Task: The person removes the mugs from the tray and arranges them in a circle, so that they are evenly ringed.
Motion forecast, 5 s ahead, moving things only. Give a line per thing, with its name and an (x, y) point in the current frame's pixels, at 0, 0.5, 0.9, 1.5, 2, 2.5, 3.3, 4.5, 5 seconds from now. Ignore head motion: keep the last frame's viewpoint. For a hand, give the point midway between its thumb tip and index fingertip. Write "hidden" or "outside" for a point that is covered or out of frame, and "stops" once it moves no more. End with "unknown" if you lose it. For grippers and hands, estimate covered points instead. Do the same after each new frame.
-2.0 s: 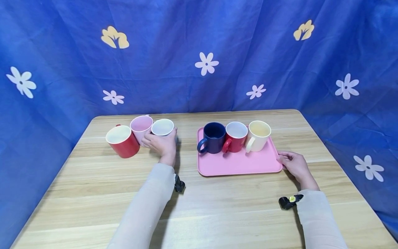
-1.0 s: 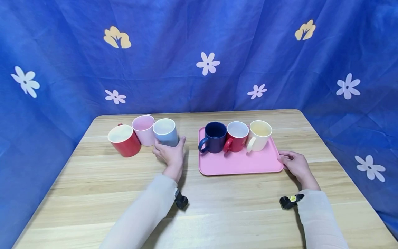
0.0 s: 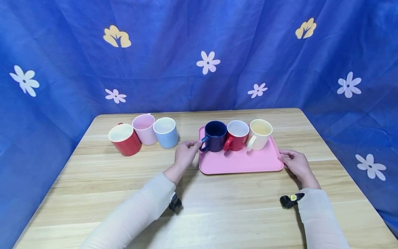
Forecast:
dark blue mug: (215, 136) (215, 136) (215, 136) (215, 136) (215, 136) (215, 137) (213, 144) (185, 153) (165, 158)
left hand: (189, 143) (192, 145) (194, 141) (195, 142) (194, 143) (193, 145) (187, 147) (154, 158) (133, 164)

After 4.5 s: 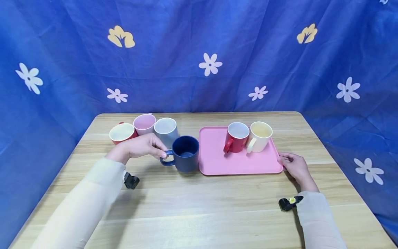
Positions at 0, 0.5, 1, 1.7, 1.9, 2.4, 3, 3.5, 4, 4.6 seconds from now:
dark blue mug: (186, 153) (166, 158) (144, 160) (128, 159) stops
left hand: (155, 157) (134, 163) (112, 167) (95, 169) (94, 168) (92, 168) (89, 163) (85, 146) (106, 132) (146, 126)

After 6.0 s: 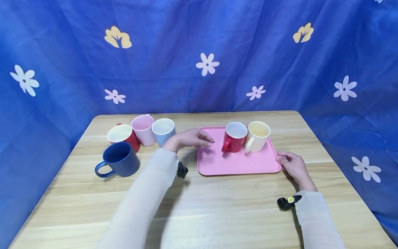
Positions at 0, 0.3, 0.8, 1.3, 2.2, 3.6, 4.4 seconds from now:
red mug with white interior: (235, 137) (235, 137) (235, 137) (235, 137) (229, 143) (214, 153) (211, 156)
left hand: (202, 145) (209, 146) (217, 148) (217, 147) (206, 153) (187, 157) (182, 160)

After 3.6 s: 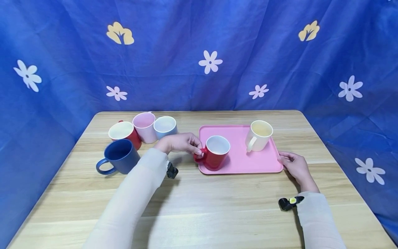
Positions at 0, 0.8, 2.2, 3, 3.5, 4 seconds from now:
red mug with white interior: (216, 152) (212, 155) (188, 159) (165, 164) (153, 168) (148, 165)
left hand: (188, 156) (184, 159) (159, 165) (135, 175) (122, 180) (119, 178)

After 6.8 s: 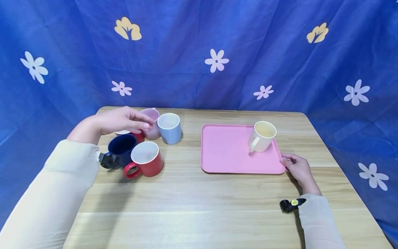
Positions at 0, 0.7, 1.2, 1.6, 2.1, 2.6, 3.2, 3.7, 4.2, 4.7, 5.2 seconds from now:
cream mug: (263, 136) (263, 136) (263, 136) (263, 136) (263, 136) (263, 136) (264, 136) (263, 136) (264, 138) (260, 142) (249, 138)
left hand: (140, 126) (182, 122) (202, 125) (218, 128) (235, 132) (243, 139) (247, 142) (247, 144) (245, 145) (240, 147) (228, 145)

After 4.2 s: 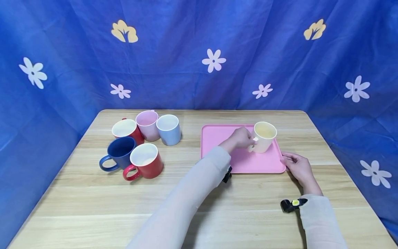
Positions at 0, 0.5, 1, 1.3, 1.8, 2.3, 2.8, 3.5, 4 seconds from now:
cream mug: (264, 137) (260, 141) (248, 137) (237, 135) (223, 136) (206, 143) (193, 144) (186, 148) (178, 147)
left hand: (243, 145) (239, 147) (226, 145) (214, 143) (198, 144) (181, 152) (171, 155) (168, 162) (164, 163)

